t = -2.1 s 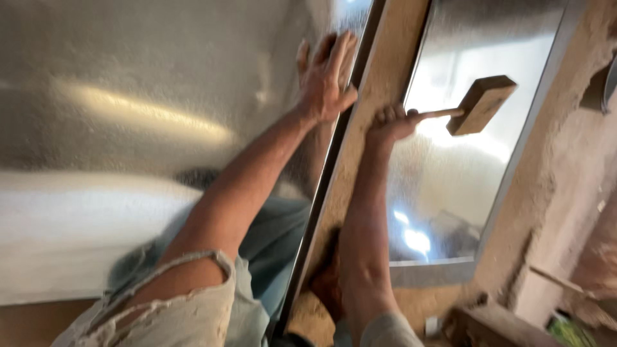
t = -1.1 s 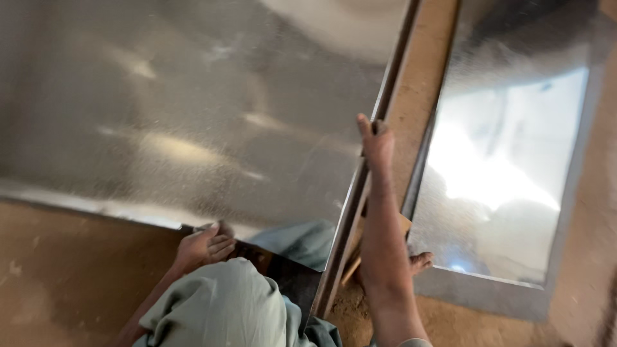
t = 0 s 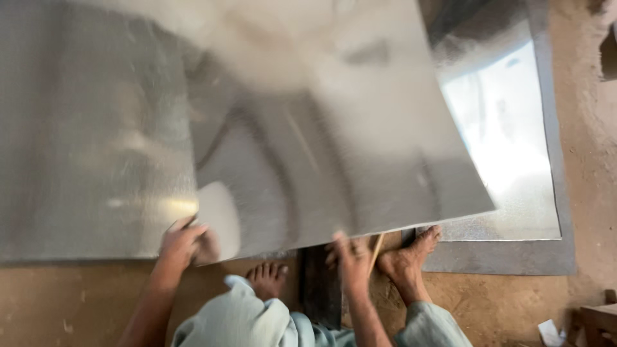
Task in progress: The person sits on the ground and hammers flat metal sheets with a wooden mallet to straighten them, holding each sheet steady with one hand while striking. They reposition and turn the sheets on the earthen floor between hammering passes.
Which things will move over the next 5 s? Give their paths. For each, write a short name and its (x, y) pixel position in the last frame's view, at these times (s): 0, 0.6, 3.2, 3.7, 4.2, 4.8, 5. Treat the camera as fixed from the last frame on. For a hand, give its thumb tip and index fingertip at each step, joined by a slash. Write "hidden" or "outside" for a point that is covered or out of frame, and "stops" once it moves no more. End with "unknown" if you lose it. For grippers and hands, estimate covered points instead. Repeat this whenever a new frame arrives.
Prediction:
wooden mallet: (377, 249) (377, 249) (373, 267) (418, 152) (387, 25) (529, 31) (428, 10)
large shiny metal sheet: (308, 120) (250, 107) hidden (217, 98) (226, 85) (220, 110) (217, 99)
left hand: (204, 226)/(198, 213) (104, 220)/(99, 217) unknown
right hand: (337, 239)/(336, 241) (365, 217)/(374, 209) (385, 317)/(374, 328) (373, 154)/(370, 157) (382, 62)/(374, 64) (437, 48)/(433, 43) (413, 57)/(400, 65)

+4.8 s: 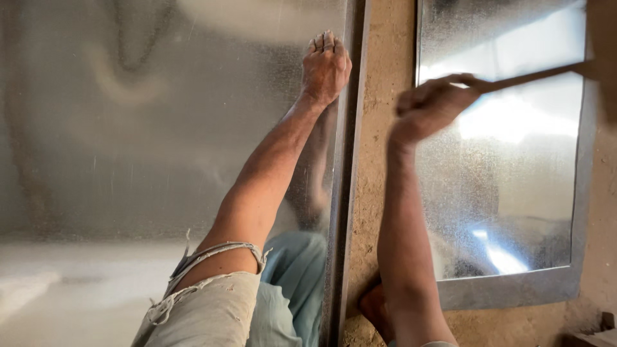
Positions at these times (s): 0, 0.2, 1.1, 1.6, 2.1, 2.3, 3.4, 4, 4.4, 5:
wooden mallet: (593, 67) outside (564, 19) (457, 92) (540, 159) (401, 89) hidden (441, 171) (481, 266) (382, 285)
large shiny metal sheet: (169, 149) (163, 136) (155, 154) (161, 170) (168, 174) (182, 180) (167, 220) (164, 245) (174, 256) (199, 244)
left hand: (345, 49)/(337, 33) (343, 45)/(336, 29) (353, 87)/(328, 57) (339, 141)/(324, 108) (338, 147)/(329, 112) (340, 150)/(332, 111) (341, 188)/(318, 158) (333, 211)/(317, 189) (316, 212)/(311, 194) (340, 217)/(334, 192)
right hand: (453, 79)/(449, 64) (421, 69)/(404, 75) (457, 117)/(437, 117) (398, 140)/(390, 147) (461, 173)/(434, 177) (393, 138)/(380, 153) (557, 237)/(496, 211) (393, 215)/(380, 222) (392, 272)/(384, 267) (384, 335)/(382, 329)

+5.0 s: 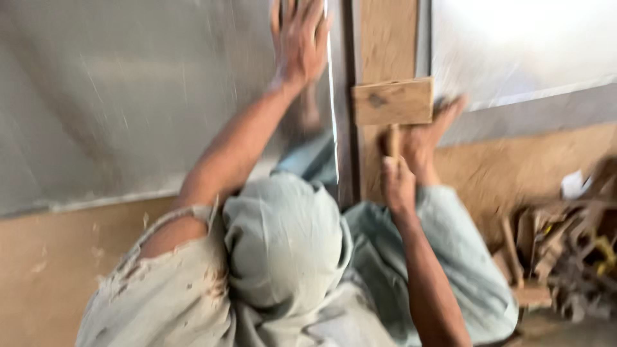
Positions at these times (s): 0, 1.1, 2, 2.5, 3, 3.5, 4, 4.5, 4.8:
wooden mallet: (393, 106) outside outside (375, 10) (376, 48) (399, 75) (584, 192) (364, 114) (410, 149)
large shiny metal sheet: (164, 87) (146, 67) (157, 101) (164, 124) (173, 135) (170, 146) (173, 161) (180, 162) (184, 170)
left hand: (330, 29)/outside outside (330, 48)/outside (330, 84)/(300, 33) (331, 126)/(311, 81) (333, 150)/(313, 108) (323, 175)/(312, 106) (317, 169)/(312, 105) (317, 170)/(314, 110)
right hand: (400, 157)/(399, 159) outside (370, 29)/(364, 56) (432, 82)/(402, 98) (432, 113)/(407, 127) (419, 132)/(396, 144) (505, 194)/(471, 173) (403, 161)/(382, 166) (429, 198)/(406, 199)

